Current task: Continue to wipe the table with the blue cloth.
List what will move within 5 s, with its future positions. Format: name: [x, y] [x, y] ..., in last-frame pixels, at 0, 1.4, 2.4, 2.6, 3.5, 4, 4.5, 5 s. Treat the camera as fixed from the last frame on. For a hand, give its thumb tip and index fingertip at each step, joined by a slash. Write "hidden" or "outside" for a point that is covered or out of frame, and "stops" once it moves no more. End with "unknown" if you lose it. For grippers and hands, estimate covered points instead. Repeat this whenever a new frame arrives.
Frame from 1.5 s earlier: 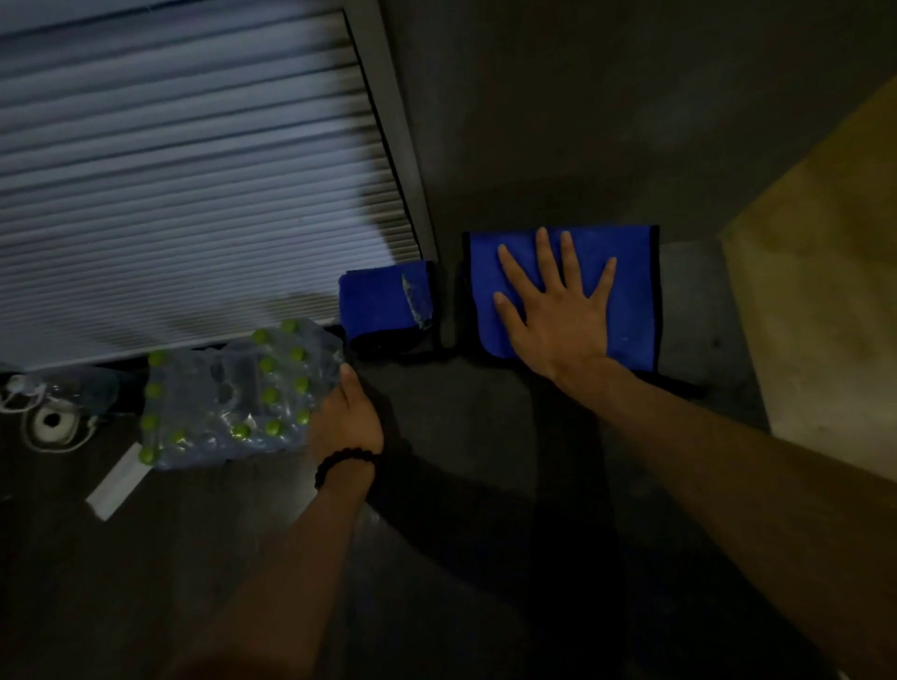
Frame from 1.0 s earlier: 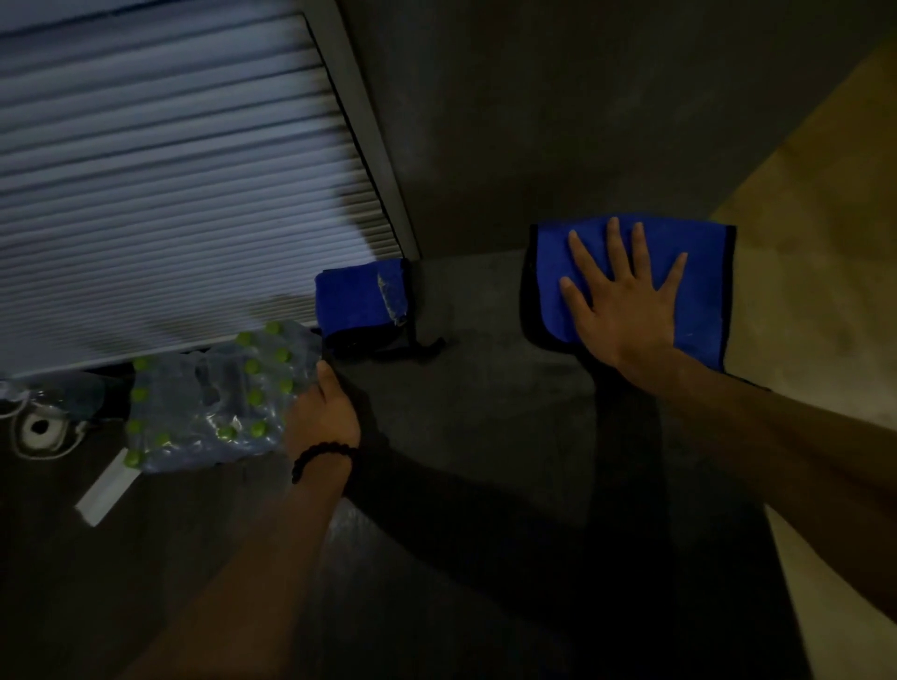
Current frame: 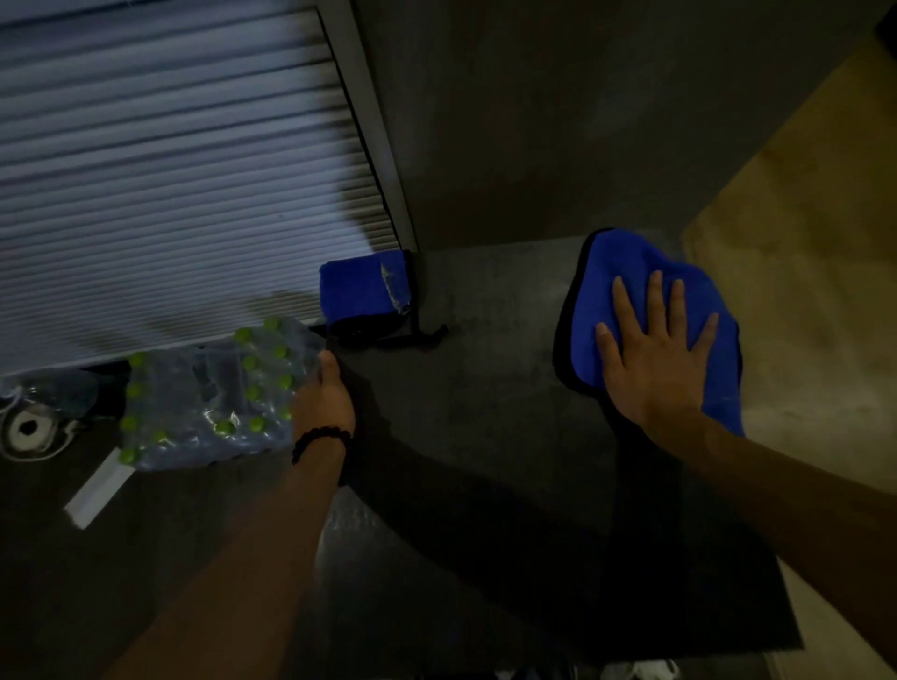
blue cloth with black trim: [650, 329] [493, 388] [402, 427] [407, 434] [463, 444] [523, 432] [612, 421] [680, 436]
left hand: [319, 351]/[324, 364] [317, 356]/[315, 359] [333, 360]/[340, 362] [325, 356]/[284, 330] [344, 348]/[293, 312] [344, 353]/[341, 351] [343, 352]/[331, 356] [340, 356]/[320, 373]
right hand: [604, 324]/[633, 277] [431, 395]/[456, 339] [340, 447]/[355, 388] [342, 459]/[358, 399] [402, 486]/[399, 415] [461, 470]/[461, 401] [545, 445]/[549, 379] [614, 452]/[624, 389]

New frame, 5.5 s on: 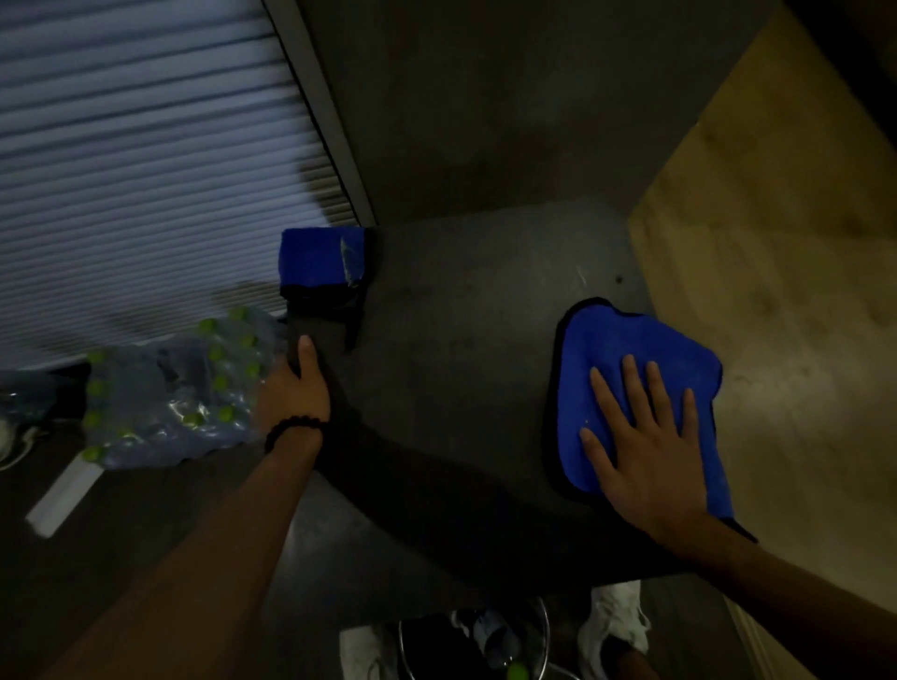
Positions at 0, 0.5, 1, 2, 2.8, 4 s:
blue cloth with black trim: [638, 414] [626, 447] [515, 459] [373, 497] [456, 510] [626, 431]
left hand: [300, 338]/[276, 350] [299, 339]/[272, 346] [298, 340]/[278, 345] [301, 338]/[303, 340] [300, 341]/[302, 341] [299, 341]/[294, 340]
right hand: [586, 428]/[604, 374] [559, 462]/[579, 405] [448, 488]/[463, 423] [316, 559]/[303, 497] [424, 578]/[393, 516] [603, 469]/[590, 413]

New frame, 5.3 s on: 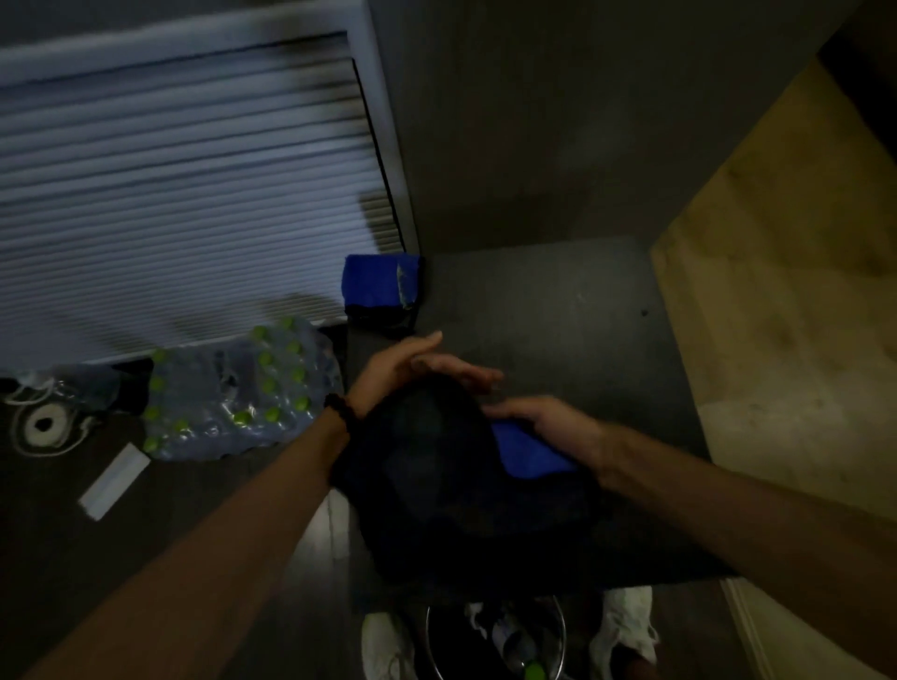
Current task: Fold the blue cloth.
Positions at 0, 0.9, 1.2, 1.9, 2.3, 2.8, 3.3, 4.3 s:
blue cloth with black trim: [462, 470] [503, 284] [517, 288] [523, 300] [547, 243] [547, 272] [597, 278] [519, 264]
left hand: [430, 348]/[464, 361] [456, 276]/[467, 245] [450, 241]/[484, 253] [436, 263]/[447, 252] [438, 262]/[455, 244] [412, 290]/[451, 273] [576, 300]/[581, 278] [503, 234]/[487, 189]
right hand: [482, 411]/[458, 403] [602, 334]/[577, 267] [603, 257]/[575, 259] [600, 269]/[578, 248] [639, 221]/[620, 201] [627, 230]/[652, 228] [593, 269]/[547, 203] [551, 240]/[532, 235]

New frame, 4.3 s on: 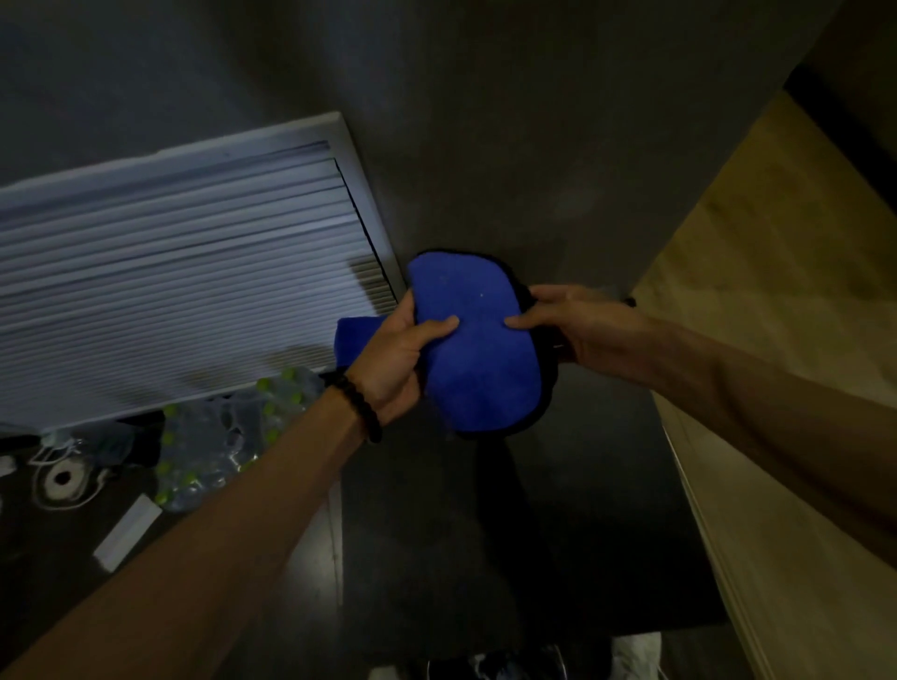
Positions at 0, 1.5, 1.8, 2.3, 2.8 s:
blue cloth with black trim: [481, 342] [427, 341] [438, 337] stops
left hand: [464, 317]/[451, 274] [398, 348]/[387, 350] [381, 337]/[376, 304] [401, 346]/[387, 313] [382, 338]/[373, 309]
right hand: [507, 320]/[495, 309] [443, 326]/[447, 307] [452, 325]/[452, 300] [408, 340]/[418, 302] [405, 341]/[414, 300]

